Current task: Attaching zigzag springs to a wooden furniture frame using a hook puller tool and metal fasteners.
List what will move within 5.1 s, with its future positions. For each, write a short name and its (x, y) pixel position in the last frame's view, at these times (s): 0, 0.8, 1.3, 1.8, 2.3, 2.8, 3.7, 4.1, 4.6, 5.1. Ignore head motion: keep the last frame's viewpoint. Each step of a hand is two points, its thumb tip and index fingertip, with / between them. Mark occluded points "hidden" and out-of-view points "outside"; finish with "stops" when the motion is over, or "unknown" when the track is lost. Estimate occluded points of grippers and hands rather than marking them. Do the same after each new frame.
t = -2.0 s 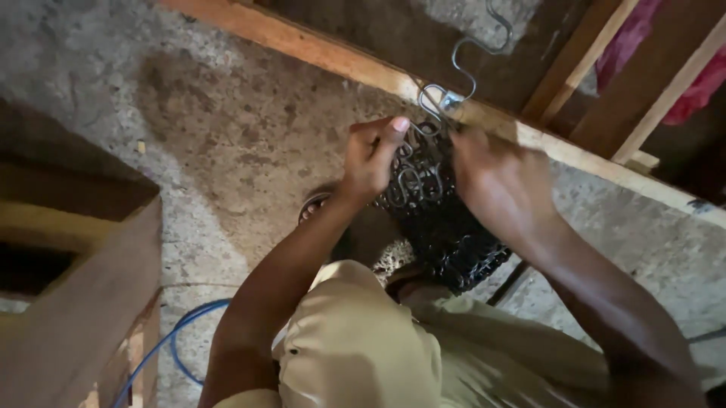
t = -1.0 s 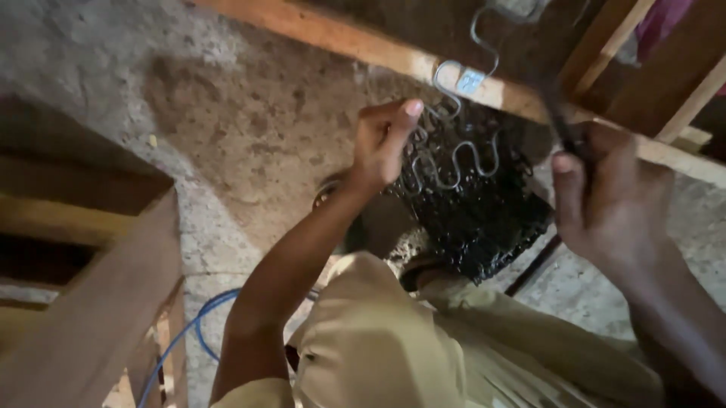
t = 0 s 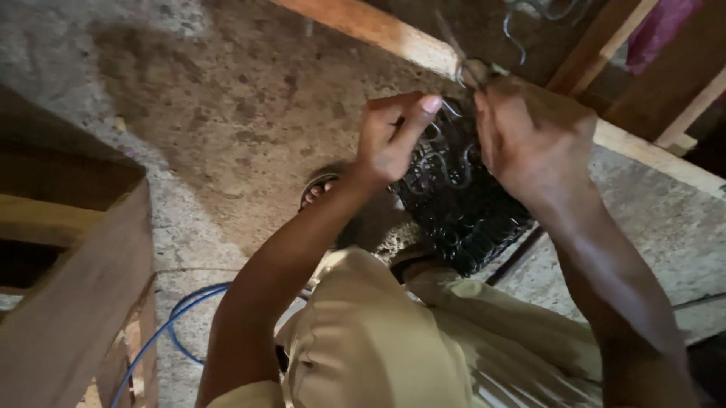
flat metal saw blade tool: (465, 62) (491, 111) (471, 86) (458, 70) (469, 87) (479, 98) (552, 174) (603, 117) (573, 102) (527, 127)
zigzag spring wire: (449, 111) (456, 115) (452, 113) (443, 109) (450, 113) (455, 109) (460, 113) (468, 115) (485, 127) (486, 131)
left hand: (433, 99)/(413, 128) (429, 99)/(411, 129) (429, 97)/(411, 128) (424, 96)/(411, 129) (428, 100)/(407, 132) (431, 96)/(409, 126) (438, 99)/(416, 124) (446, 102)/(426, 129) (463, 124)/(447, 132) (453, 140)/(446, 150)
right hand: (479, 99)/(497, 94) (505, 143)/(504, 138) (494, 121)/(495, 119) (486, 114)/(481, 102) (505, 134)/(496, 129) (521, 143)/(500, 130) (571, 208)/(577, 193) (590, 159)/(593, 165) (566, 132)/(552, 148) (536, 144)/(538, 134)

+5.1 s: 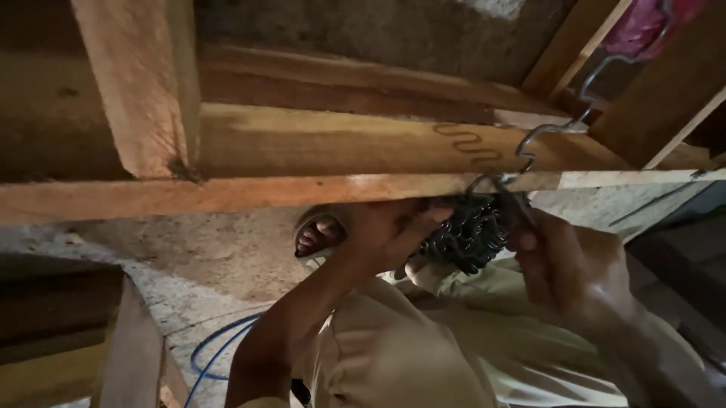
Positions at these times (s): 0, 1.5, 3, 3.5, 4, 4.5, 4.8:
flat metal saw blade tool: (514, 211) (468, 160) (482, 191) (470, 187) (461, 184) (449, 161) (455, 178)
zigzag spring wire: (471, 195) (447, 196) (450, 197) (444, 192) (440, 187) stops
left hand: (441, 216)/(434, 213) (429, 201)/(416, 210) (431, 201)/(411, 212) (423, 195)/(403, 206) (419, 192)/(395, 206) (419, 192)/(398, 205) (418, 189)/(401, 201)
right hand: (526, 231)/(527, 220) (496, 200)/(497, 190) (502, 229)/(501, 215) (498, 227)/(506, 211) (492, 221)/(486, 214) (478, 204)/(480, 180) (477, 208)/(484, 205)

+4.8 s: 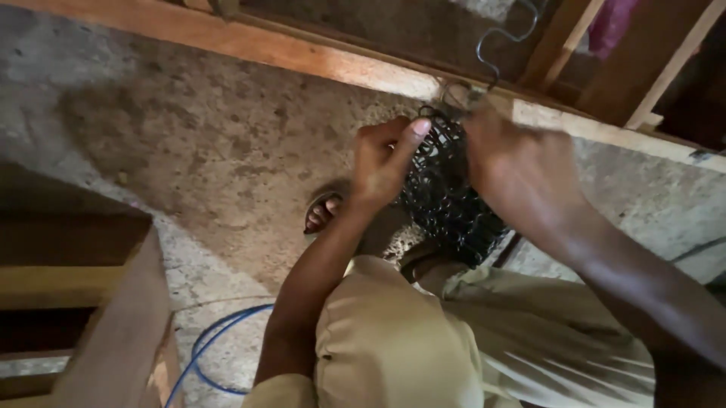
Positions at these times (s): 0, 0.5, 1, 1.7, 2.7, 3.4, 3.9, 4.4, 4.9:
flat metal saw blade tool: (456, 102) (449, 96) (553, 157) (450, 319) (483, 110) (461, 107) (463, 95) (466, 99) (485, 91)
zigzag spring wire: (442, 125) (440, 125) (445, 128) (432, 122) (437, 129) (436, 130) (446, 139) (445, 140) (454, 138)
left hand: (423, 123)/(407, 150) (423, 122)/(406, 147) (424, 120)/(402, 148) (412, 116)/(396, 145) (416, 125)/(404, 148) (419, 127)/(414, 150) (422, 135)/(410, 153) (422, 135)/(411, 152) (428, 143)/(414, 156)
right hand: (477, 133)/(483, 129) (471, 128)/(475, 103) (554, 202)/(558, 210) (571, 314)/(528, 324) (508, 147)/(515, 141) (483, 143)/(489, 138) (488, 138)/(487, 141) (489, 137)/(501, 135) (503, 132)/(498, 140)

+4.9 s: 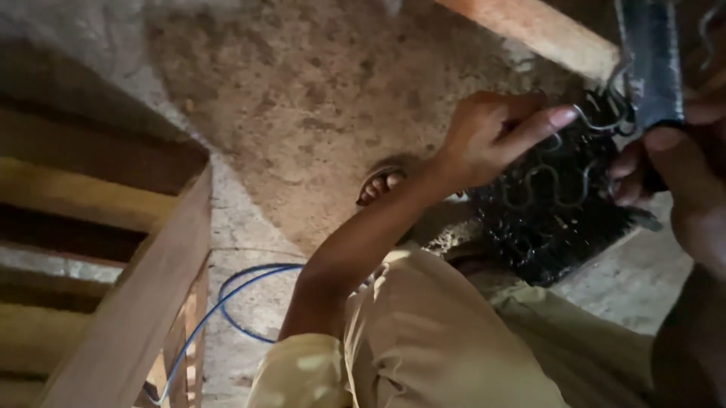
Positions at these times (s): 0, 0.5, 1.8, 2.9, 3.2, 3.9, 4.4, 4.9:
flat metal saw blade tool: (652, 74) (629, 73) (723, 121) (614, 84) (616, 97) (590, 52) (602, 67) (587, 35)
zigzag spring wire: (594, 122) (569, 124) (564, 101) (566, 90) (564, 96) (551, 89) (548, 93) (553, 89)
left hand: (561, 119)/(526, 132) (546, 117)/(523, 133) (504, 137)/(529, 112) (543, 68)/(512, 99) (536, 67)/(501, 101) (531, 75)/(496, 108) stops
right hand: (656, 132)/(638, 140) (643, 142)/(638, 127) (697, 199)/(702, 189) (621, 124)/(635, 142) (621, 131)/(632, 146) (615, 105)/(618, 110) (605, 95)/(646, 91) (594, 90)/(613, 121)

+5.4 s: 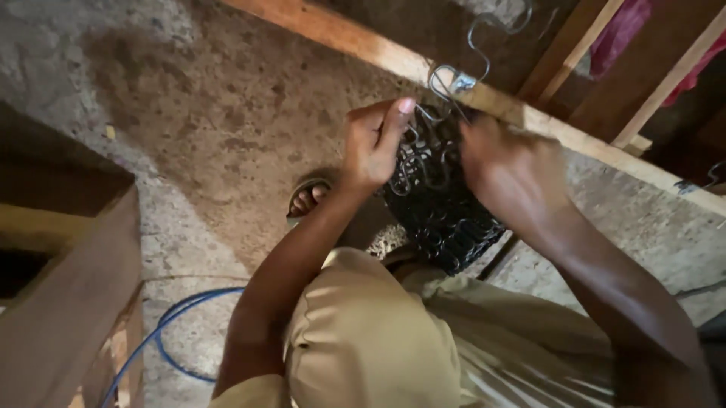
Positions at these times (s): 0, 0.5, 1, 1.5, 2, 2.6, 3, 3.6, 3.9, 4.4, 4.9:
flat metal saw blade tool: (454, 102) (455, 111) (446, 96) (475, 124) (460, 102) (461, 117) (438, 89) (431, 83) (451, 105) (636, 198) (608, 288)
zigzag spring wire: (429, 116) (430, 122) (427, 117) (425, 120) (432, 121) (431, 125) (425, 119) (421, 119) (426, 120) (416, 124) (461, 165)
left hand: (406, 105)/(391, 134) (403, 106)/(388, 137) (402, 107)/(387, 139) (397, 105)/(384, 138) (406, 109)/(392, 137) (404, 106)/(396, 132) (405, 107)/(397, 132) (399, 104)/(394, 133) (404, 107)/(395, 135) (390, 108)/(386, 138) (448, 151)/(441, 158)
right hand: (465, 130)/(476, 136) (475, 140)/(482, 141) (473, 145)/(483, 135) (503, 173)/(509, 169) (482, 143)/(498, 151) (479, 139)/(487, 147) (457, 124)/(471, 134) (468, 134)/(471, 123) (473, 145)/(484, 142) (640, 237)/(640, 238) (576, 262)/(575, 268)

